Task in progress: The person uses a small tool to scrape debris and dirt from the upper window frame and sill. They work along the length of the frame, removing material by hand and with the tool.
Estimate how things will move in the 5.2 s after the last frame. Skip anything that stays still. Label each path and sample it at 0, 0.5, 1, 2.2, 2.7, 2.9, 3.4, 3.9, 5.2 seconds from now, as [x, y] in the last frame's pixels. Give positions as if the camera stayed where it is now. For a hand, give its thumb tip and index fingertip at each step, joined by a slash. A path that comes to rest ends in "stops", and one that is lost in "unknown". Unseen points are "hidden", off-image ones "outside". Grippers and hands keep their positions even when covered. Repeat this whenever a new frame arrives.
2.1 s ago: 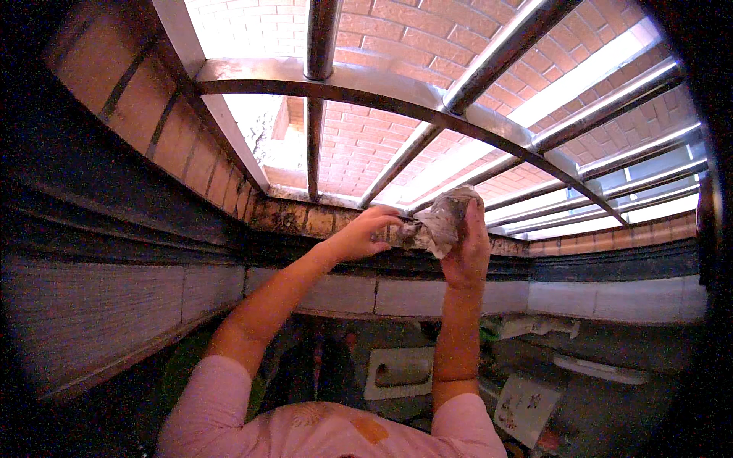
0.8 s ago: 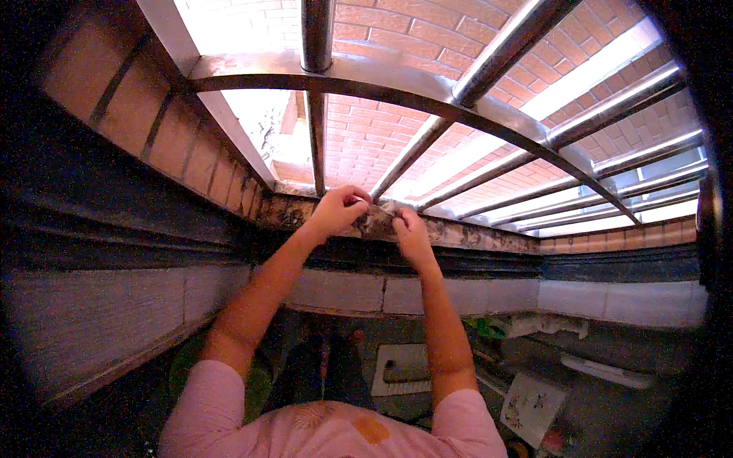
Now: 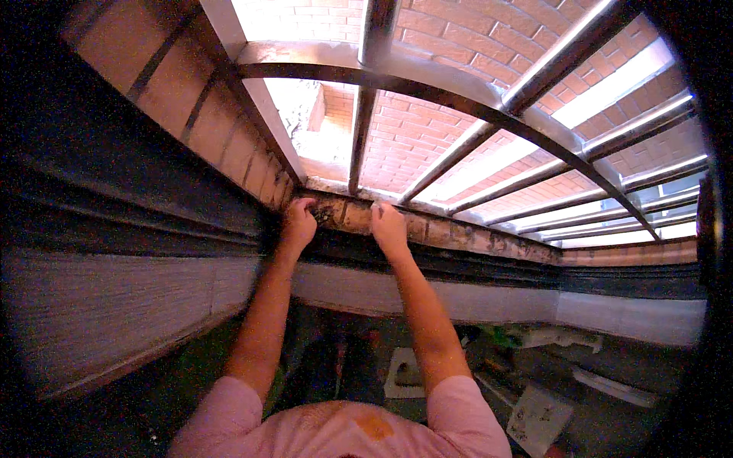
left hand: [308, 208]/[312, 202] [328, 189]/[320, 192] [315, 197]/[315, 190] [311, 206]/[309, 200] [311, 209]/[310, 203] [314, 210]/[315, 204] [318, 206]/[314, 203] [321, 214]/[318, 209] [323, 225]/[322, 203]
right hand: [375, 204]/[381, 211] [328, 199]/[328, 203] [338, 211]/[334, 208] [328, 220]/[326, 201] [343, 213]/[345, 208] [343, 208]/[348, 211] [333, 208]/[337, 203] [334, 211]/[337, 207] [414, 294]/[407, 291]

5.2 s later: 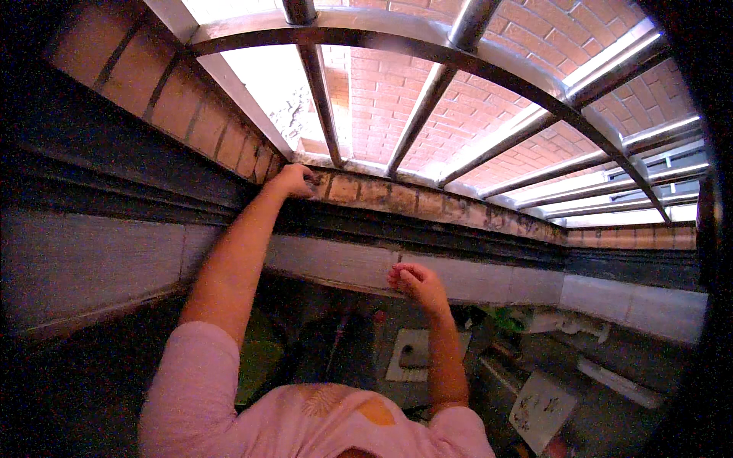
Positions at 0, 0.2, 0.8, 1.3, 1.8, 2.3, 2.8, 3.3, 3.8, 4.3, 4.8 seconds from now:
dirty crumpled grey wipe: [310, 181] [315, 182] [308, 183] [308, 181] [310, 184] [408, 204] [404, 201] [396, 206] [419, 242] [451, 361] hidden
left hand: [312, 200]/[312, 179] [312, 200]/[310, 177] [304, 196]/[307, 181] [302, 190]/[304, 180] [325, 183]/[324, 184] [409, 193]/[412, 184] [409, 211]/[411, 197] [396, 213]/[402, 187] [354, 200]/[356, 178] [363, 197]/[371, 181] [351, 198]/[358, 182]
right hand: [402, 270]/[395, 266] [407, 274]/[399, 271] [421, 286]/[414, 281] [413, 288]/[407, 284] [414, 290]/[407, 287] [428, 229]/[420, 222] [420, 196]/[408, 193] [403, 205]/[400, 200] [426, 249]/[424, 242] [455, 357]/[455, 353] [488, 344]/[486, 340]

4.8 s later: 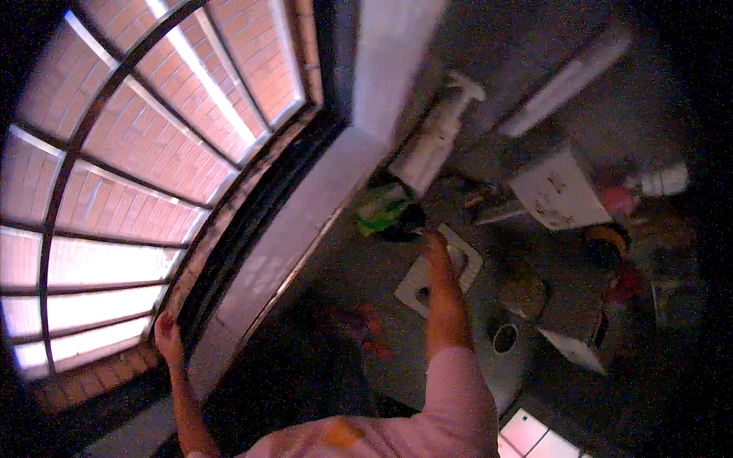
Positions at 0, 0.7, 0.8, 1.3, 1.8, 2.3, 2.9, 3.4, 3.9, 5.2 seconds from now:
left hand: [173, 325]/[165, 313] [196, 389]/[192, 382] [213, 397]/[211, 390] [207, 378]/[202, 372] [198, 371]/[194, 365] [180, 379]/[177, 373] [166, 367]/[161, 359] [147, 341]/[141, 333] [173, 305]/[171, 302] [208, 295]/[201, 289]
right hand: [427, 231]/[422, 231] [363, 317]/[361, 315] [360, 314]/[358, 311] [374, 323]/[373, 320] [385, 325]/[381, 320] [390, 322]/[384, 319] [396, 321]/[393, 318] [390, 299]/[386, 300] [389, 289]/[390, 290] [390, 280]/[387, 277]

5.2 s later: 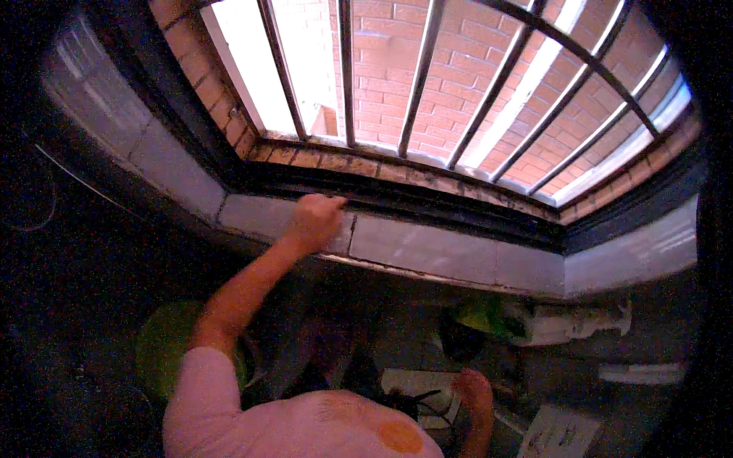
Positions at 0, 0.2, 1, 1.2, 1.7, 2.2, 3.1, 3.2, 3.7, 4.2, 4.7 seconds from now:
left hand: [336, 212]/[338, 200] [307, 213]/[310, 201] [305, 212]/[308, 203] [254, 188]/[248, 181] [268, 187]/[262, 186] [261, 187]/[247, 186] [295, 190]/[292, 184] [286, 190]/[283, 184] [263, 203]/[261, 199] [245, 204]/[249, 196] [250, 209]/[253, 202]
right hand: [464, 378]/[461, 372] [459, 357]/[455, 353] [451, 319]/[448, 317] [451, 318]/[449, 314] [454, 313]/[450, 310] [454, 331]/[453, 329] [414, 211]/[420, 203] [420, 208]/[429, 205] [336, 197]/[348, 190] [309, 188]/[302, 180] [264, 181]/[252, 176]

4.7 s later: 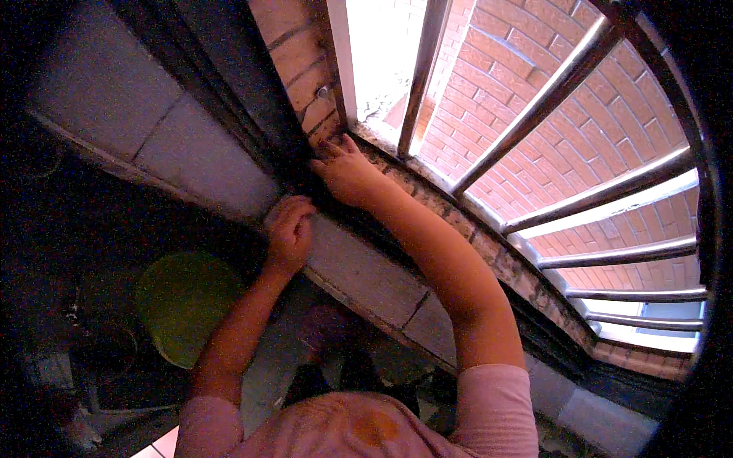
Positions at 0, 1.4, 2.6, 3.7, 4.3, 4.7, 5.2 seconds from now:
left hand: [303, 217]/[310, 209] [303, 214]/[307, 211] [302, 209]/[306, 208] [299, 218]/[303, 216] [294, 223]/[297, 222] [298, 219]/[303, 212] [295, 219]/[298, 212]
right hand: [332, 179]/[319, 164] [409, 164]/[414, 156] [438, 240]/[419, 227] [440, 250]/[429, 244] [480, 197]/[483, 196] [442, 250]/[438, 241] [479, 237]/[472, 223]

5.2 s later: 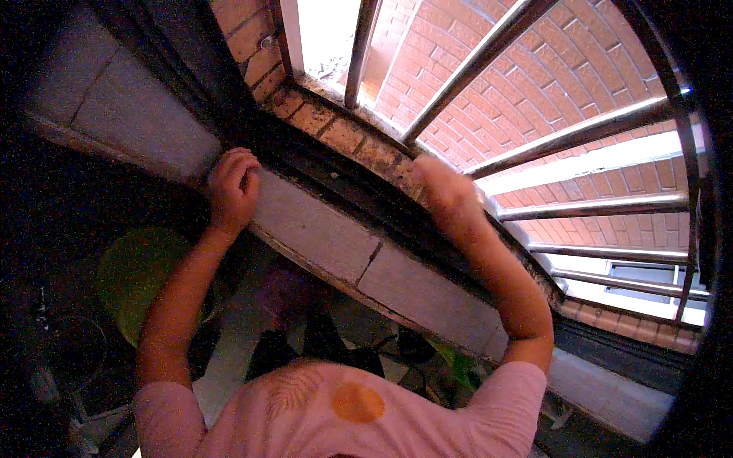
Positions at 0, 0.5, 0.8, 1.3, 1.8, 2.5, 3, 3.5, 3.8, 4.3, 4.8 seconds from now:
left hand: [250, 169]/[252, 162] [253, 169]/[258, 162] [257, 166]/[260, 159] [262, 163]/[264, 158] [262, 164]/[264, 159] [255, 168]/[259, 166] [251, 171]/[253, 169] [255, 169]/[257, 169] [248, 171]/[251, 170] [198, 184]/[202, 180] [217, 172]/[221, 162]
right hand: [428, 178]/[420, 164] [383, 181]/[366, 169] [334, 173]/[327, 161] [456, 132]/[459, 116] [322, 175]/[310, 159] [365, 203]/[361, 190] [363, 207]/[362, 196] [447, 118]/[448, 115] [404, 180]/[403, 168] [423, 163]/[438, 128] [473, 445]/[479, 417]

